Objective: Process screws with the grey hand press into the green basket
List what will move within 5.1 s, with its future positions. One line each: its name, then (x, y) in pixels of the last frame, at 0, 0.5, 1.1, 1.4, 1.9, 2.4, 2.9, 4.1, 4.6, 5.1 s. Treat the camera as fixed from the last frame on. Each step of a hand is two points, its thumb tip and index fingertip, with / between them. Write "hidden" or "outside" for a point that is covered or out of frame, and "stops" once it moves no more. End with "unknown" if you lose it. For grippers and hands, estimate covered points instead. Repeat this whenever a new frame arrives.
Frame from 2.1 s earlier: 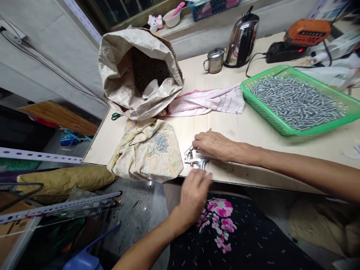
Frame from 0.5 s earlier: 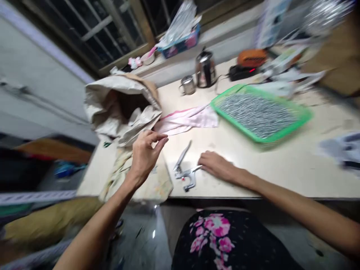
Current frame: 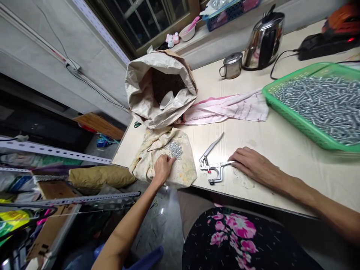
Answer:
grey metal hand press: (214, 164) (214, 164) (219, 166) (219, 167) (219, 169) (218, 168) (229, 161) (212, 180) (214, 172) (214, 172)
small silver screw: hidden (186, 166) (209, 173) (209, 174) (209, 176) (209, 176) hidden hidden hidden hidden
left hand: (173, 158)/(171, 162) (188, 166)/(187, 168) (209, 173)/(208, 177) (211, 176)/(207, 181) (212, 178)/(207, 183) (209, 173)/(205, 178) (230, 169)/(233, 151) (256, 207)/(244, 183) (184, 171)/(187, 167) (174, 160)/(174, 163)
right hand: (231, 163)/(229, 163) (230, 161)/(231, 164) (239, 165)/(235, 172) (232, 169)/(232, 165) (232, 177)/(220, 147) (231, 170)/(221, 151) (239, 172)/(238, 158) (209, 176)/(211, 175) (229, 143)/(225, 142) (256, 163)/(248, 157)

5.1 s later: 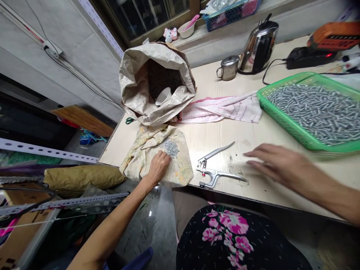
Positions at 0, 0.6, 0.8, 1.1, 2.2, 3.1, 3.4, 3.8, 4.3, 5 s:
grey metal hand press: (213, 170) (215, 168) (215, 168) (216, 167) (217, 166) (213, 165) (212, 165) (212, 165) (215, 165) (234, 166)
small silver screw: hidden (193, 169) (201, 173) (203, 175) (203, 176) (202, 176) (203, 176) (202, 177) (207, 176) (213, 175)
left hand: (170, 159)/(169, 162) (192, 170)/(192, 170) (204, 173)/(200, 175) (207, 175)/(202, 179) (204, 175)/(201, 181) (203, 176)/(200, 181) (204, 176)/(201, 181) (204, 176)/(201, 180) (207, 178)/(208, 179) (210, 175)/(207, 176)
right hand: (254, 161)/(246, 156) (225, 174)/(226, 179) (228, 174)/(225, 179) (228, 173)/(225, 178) (228, 172)/(224, 176) (216, 141)/(217, 147) (213, 140)/(213, 145) (212, 143)/(212, 146) (217, 142)/(215, 146) (241, 146)/(237, 146)

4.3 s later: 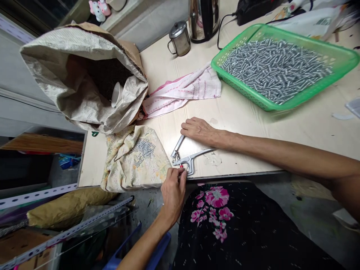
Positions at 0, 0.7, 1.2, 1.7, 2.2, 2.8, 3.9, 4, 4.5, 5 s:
grey metal hand press: (187, 157) (199, 156) (202, 151) (199, 150) (198, 151) (200, 151) (201, 156) (200, 155) (199, 156) (208, 148)
small silver screw: (183, 170) (190, 166) hidden hidden hidden (192, 165) (194, 168) (193, 169) (192, 171) hidden
left hand: (183, 172)/(186, 171) (188, 166)/(185, 168) (193, 172)/(196, 170) (199, 185)/(208, 178) (183, 167)/(185, 165) (193, 164)/(190, 168) (198, 167)/(192, 173) (198, 167)/(192, 173) (193, 167)/(190, 173) (210, 157)/(212, 137)
right hand: (185, 132)/(186, 135) (205, 131)/(203, 131) (206, 127)/(205, 128) (196, 126)/(198, 126) (197, 127)/(197, 127) (203, 120)/(203, 125) (215, 164)/(197, 138) (214, 162)/(197, 138) (211, 157)/(199, 140) (216, 160)/(212, 143)

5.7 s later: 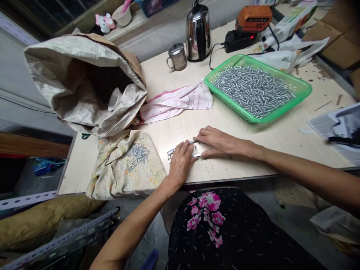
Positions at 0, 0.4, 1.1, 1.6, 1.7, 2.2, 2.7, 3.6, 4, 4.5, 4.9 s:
grey metal hand press: (192, 150) (179, 158) (177, 165) (177, 165) (177, 165) (181, 163) stops
small silver screw: hidden hidden hidden hidden hidden hidden (142, 164) (174, 173) (176, 174) stops
left hand: (197, 157)/(196, 146) (209, 175)/(202, 157) (128, 168)/(130, 168) (128, 165)/(131, 165) (127, 166)/(130, 165) (125, 165)/(127, 164) (143, 167)/(145, 164) (178, 173)/(175, 178) (181, 175)/(176, 181) (181, 175)/(175, 182) (177, 172)/(175, 176)
right hand: (198, 155)/(197, 144) (184, 139)/(184, 139) (172, 139)/(172, 140) (205, 146)/(201, 140) (191, 164)/(189, 160) (192, 162)/(191, 165) (191, 162)/(192, 166) (193, 159)/(192, 165) (195, 161)/(192, 165) (193, 164)/(181, 143) (193, 162)/(189, 152)

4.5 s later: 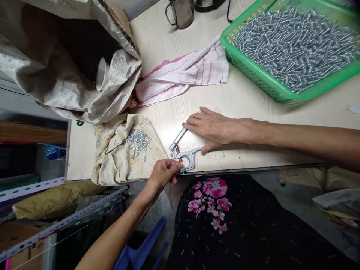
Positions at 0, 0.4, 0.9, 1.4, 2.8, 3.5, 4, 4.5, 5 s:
grey metal hand press: (187, 151) (187, 151) (196, 142) (196, 139) (185, 151) (182, 148) (182, 149) (183, 150) (186, 146)
left hand: (187, 164)/(181, 171) (182, 161)/(180, 165) (200, 149)/(197, 132) (200, 149)/(200, 138) (143, 161)/(146, 160) (174, 163)/(173, 163) (180, 162)/(176, 166) (181, 164)/(177, 169) (187, 158)/(182, 148)
right hand: (200, 152)/(186, 128) (200, 149)/(196, 138) (205, 147)/(202, 136) (203, 145)/(203, 135) (229, 115)/(224, 107) (192, 146)/(195, 151) (192, 143)/(196, 149) (199, 151)/(183, 130) (197, 150)/(192, 138)

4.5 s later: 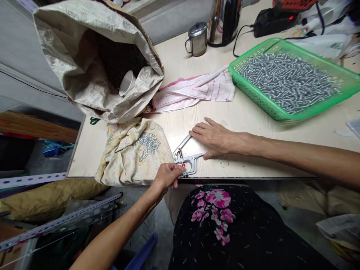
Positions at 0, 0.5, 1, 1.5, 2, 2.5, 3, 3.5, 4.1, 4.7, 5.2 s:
grey metal hand press: (189, 156) (193, 152) (200, 147) (193, 144) (187, 160) (189, 161) (191, 154) (190, 153) (191, 151) (192, 154) (191, 155)
small silver screw: hidden hidden hidden hidden hidden hidden hidden (165, 155) (184, 161) (186, 164) (187, 167)
left hand: (188, 167)/(184, 172) (195, 162)/(191, 152) (202, 151)/(202, 143) (209, 158)/(207, 144) (225, 169)/(213, 152) (221, 169)/(216, 158) (157, 150)/(155, 154) (167, 157)/(166, 155) (186, 162)/(183, 164) (189, 163)/(185, 168) (191, 166)/(186, 170)
right hand: (205, 157)/(192, 136) (204, 156)/(200, 144) (205, 148)/(207, 146) (206, 141)/(205, 134) (186, 157)/(186, 157) (177, 166)/(177, 166) unknown

